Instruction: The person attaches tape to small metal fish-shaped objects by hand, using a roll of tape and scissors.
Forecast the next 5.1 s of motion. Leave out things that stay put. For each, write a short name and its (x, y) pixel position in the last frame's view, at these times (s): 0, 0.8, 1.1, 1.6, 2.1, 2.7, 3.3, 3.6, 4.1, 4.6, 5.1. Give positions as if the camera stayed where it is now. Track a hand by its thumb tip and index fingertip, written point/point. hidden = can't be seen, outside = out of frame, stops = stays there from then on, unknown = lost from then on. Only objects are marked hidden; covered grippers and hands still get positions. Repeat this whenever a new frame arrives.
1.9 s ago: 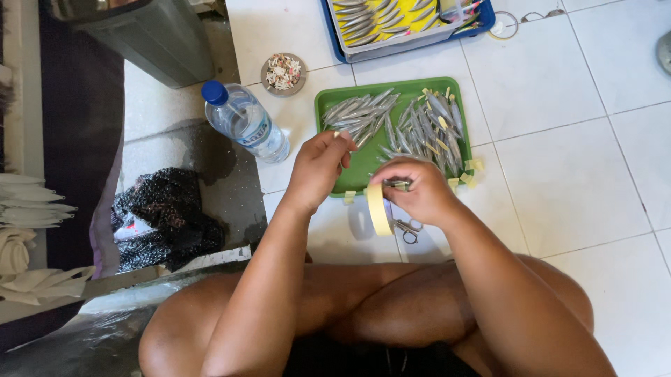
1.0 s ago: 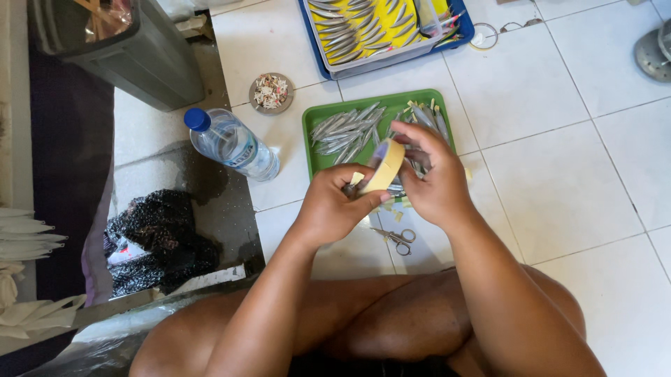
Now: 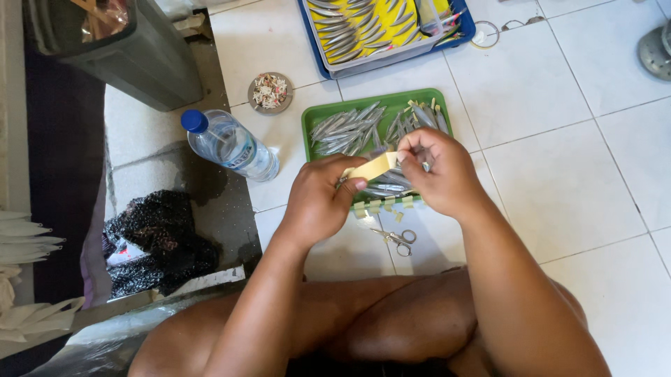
roll of yellow masking tape: (367, 172) (359, 221) (360, 226) (362, 233) (371, 206) (375, 168) (364, 160) (363, 161) (374, 164) (364, 162) (376, 164)
silver fish-shaped lure: hidden (335, 188) (336, 191) (341, 197) (333, 174) (365, 191) (364, 186) (361, 184) (360, 183) (361, 182) (355, 182)
bunch of taped silver lures: (424, 160) (415, 195) hidden hidden hidden hidden hidden hidden hidden hidden hidden
left hand: (365, 178)/(367, 165) (350, 191)/(362, 197) (352, 192)/(362, 199) (356, 200)/(367, 207) (360, 176)/(364, 168) (384, 181)/(385, 182) (373, 179)/(376, 178) (370, 178)/(374, 176) (371, 180)/(380, 171) (366, 182)/(371, 169) (369, 176)/(384, 168)
right hand: (406, 154)/(404, 151) (377, 202)/(374, 198) (379, 195)/(381, 197) (379, 200)/(382, 208) (386, 182)/(388, 184) (400, 153)/(394, 156) (383, 165)/(376, 167) (380, 171)/(374, 170) (382, 170)/(375, 172) (381, 172)/(371, 175) (383, 167)/(373, 173)

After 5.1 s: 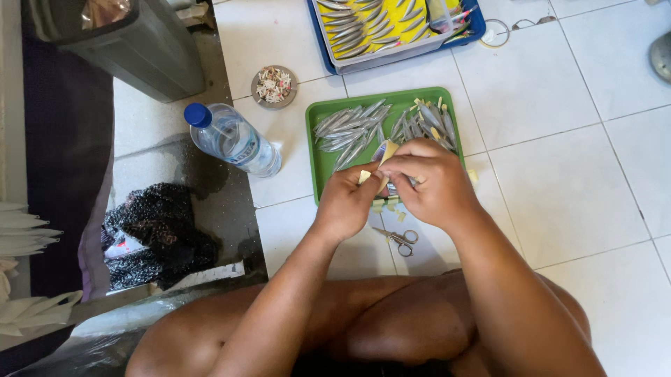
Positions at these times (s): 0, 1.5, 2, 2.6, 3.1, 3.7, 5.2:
roll of yellow masking tape: (386, 164) (384, 235) (389, 232) stops
silver fish-shaped lure: (362, 181) hidden (386, 180) (379, 183) (378, 184) (375, 182) (370, 196)
torn strip of masking tape: hidden (400, 166) (413, 150) (392, 168) (393, 167) (386, 170) (382, 185)
left hand: (376, 176)/(392, 168) (391, 267)/(390, 259) (389, 185)/(401, 168) (384, 181)/(389, 174) (387, 181)/(390, 178) (374, 168)/(382, 186) (371, 185)/(381, 202)
right hand: (392, 168)/(382, 174) (402, 165)/(402, 157) (415, 152)/(418, 141) (397, 169)/(401, 158) (397, 169)/(403, 160) (394, 171)/(398, 162) (390, 185)/(393, 187)

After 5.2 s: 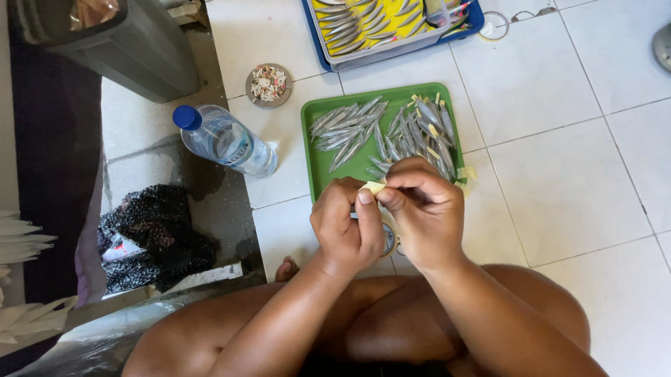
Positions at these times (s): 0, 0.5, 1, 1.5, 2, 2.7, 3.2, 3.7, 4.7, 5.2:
silver fish-shaped lure: (361, 200) (361, 202) (371, 194) (369, 192) (362, 197) (374, 204) (370, 192) (364, 187) (382, 186) (382, 181)
bunch of taped silver lures: hidden hidden (428, 202) (423, 198) (419, 195) (436, 193) (433, 188) (432, 184) (431, 176) (434, 174)
torn strip of masking tape: (373, 188) (378, 192) (386, 190) (391, 190) (381, 194) (393, 190) (390, 181) (374, 175) (394, 172) (393, 167)
left hand: (361, 189)/(372, 206) (364, 192)/(375, 203) (358, 179)/(381, 187) (385, 181)/(384, 183) (368, 187)/(367, 186) (400, 196)/(396, 188) (385, 179)/(388, 184) (380, 178)/(385, 182) (404, 186)/(401, 177) (394, 183)/(399, 173)
right hand: (382, 188)/(385, 190) (381, 193)/(380, 189) (393, 190)/(390, 188) (395, 189)/(394, 188) (382, 195)/(387, 190) (396, 186)/(404, 183) (387, 182)/(391, 173) (401, 167)/(388, 166) (395, 177)/(402, 171) (412, 163)/(399, 154)

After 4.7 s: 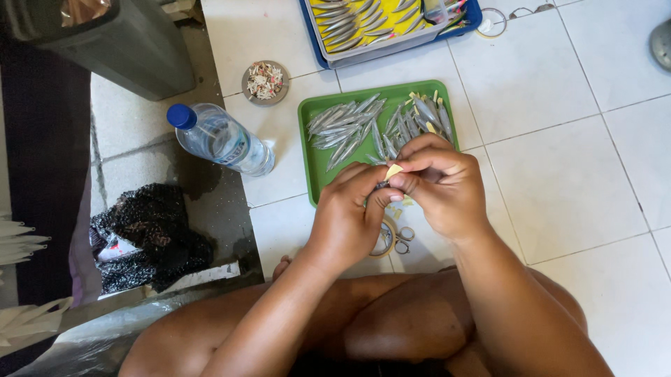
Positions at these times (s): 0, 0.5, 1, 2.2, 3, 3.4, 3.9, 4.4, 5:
silver fish-shaped lure: (381, 185) (380, 180) (381, 188) (378, 197) (374, 185) (367, 175) (374, 183) (378, 178) (381, 179)
torn strip of masking tape: (393, 171) (392, 166) (391, 167) (384, 169) (388, 168) (378, 159) (385, 170) (391, 165) (392, 166)
left hand: (403, 185)/(400, 176) (393, 182)/(397, 172) (381, 176)/(379, 174) (366, 168)/(374, 175) (384, 185)/(377, 188) (368, 174)/(366, 172) (384, 184)/(379, 189) (374, 176)/(376, 178) (388, 178)/(381, 182)
right hand: (394, 176)/(401, 170) (411, 162)/(397, 153) (391, 173)/(391, 168) (385, 168)/(386, 165) (392, 169)/(390, 172) (397, 153)/(383, 167) (395, 162)/(389, 180) (418, 164)/(405, 155) (397, 169)/(397, 174)

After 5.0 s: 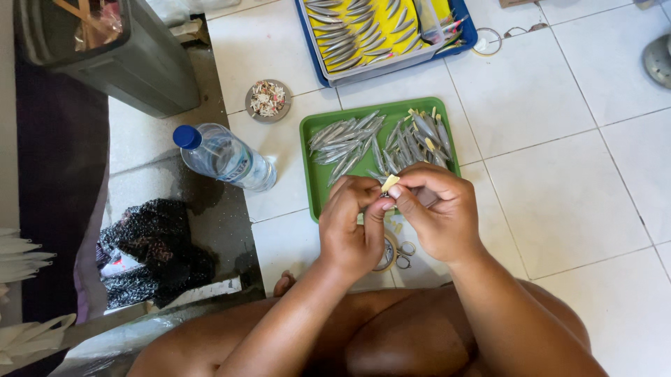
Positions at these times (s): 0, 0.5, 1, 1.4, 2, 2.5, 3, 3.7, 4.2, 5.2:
silver fish-shaped lure: (380, 196) (382, 194) (379, 193) (380, 193) (375, 190) (375, 186) (375, 185) (379, 185) (366, 183) (359, 196)
bunch of taped silver lures: hidden hidden hidden hidden (426, 199) (425, 193) (425, 189) (429, 187) (433, 178) (392, 196)
torn strip of masking tape: (390, 183) (394, 180) (391, 180) (393, 182) (390, 190) (387, 182) (388, 178) (390, 178) (375, 170) (341, 172)
left hand: (386, 196)/(379, 199) (384, 194)/(381, 196) (390, 193)/(380, 194) (392, 196)/(382, 198) (379, 191)/(379, 203) (377, 184)/(373, 197) (388, 187)/(376, 194) (390, 188)/(379, 193) (381, 186)/(376, 167) (352, 170)/(338, 180)
right hand: (395, 186)/(396, 191) (396, 182)/(398, 186) (395, 178)/(392, 182) (394, 184)/(395, 178) (400, 188)/(399, 188) (398, 187)/(396, 181) (400, 181)/(398, 175) (402, 179)/(399, 177) (406, 166)/(397, 164) (363, 204)/(361, 187)

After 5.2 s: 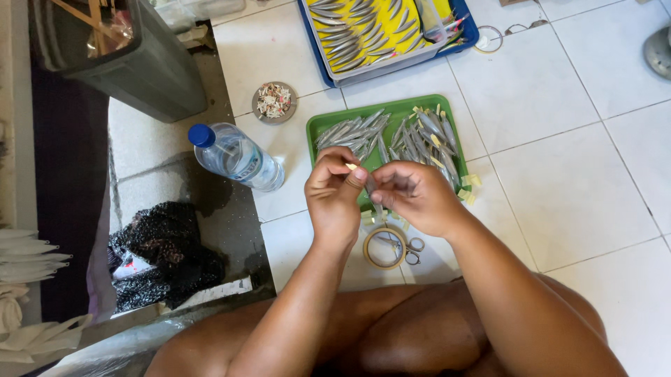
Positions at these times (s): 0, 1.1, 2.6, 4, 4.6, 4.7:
silver fish-shaped lure: (370, 190) (368, 175) hidden hidden hidden hidden
bunch of taped silver lures: (403, 188) (411, 156) (407, 172) (406, 181) stops
torn strip of masking tape: (352, 167) (382, 167) hidden hidden hidden hidden
silver fish-shaped lure: hidden hidden hidden (320, 153) (305, 170) (307, 178)
small precut tape piece: (367, 217) (367, 217) (367, 217) (367, 217) (351, 231) (360, 237)
left hand: (363, 164)/(350, 174) (390, 171)/(380, 168) (372, 195)/(357, 186) (333, 161)/(332, 153) (314, 175)/(320, 176) (306, 186)/(320, 183)
right hand: (374, 197)/(372, 181) (401, 154)/(393, 147) (413, 174)/(412, 169) (349, 214)/(351, 216) (347, 206)/(348, 209) (353, 207)/(356, 208)

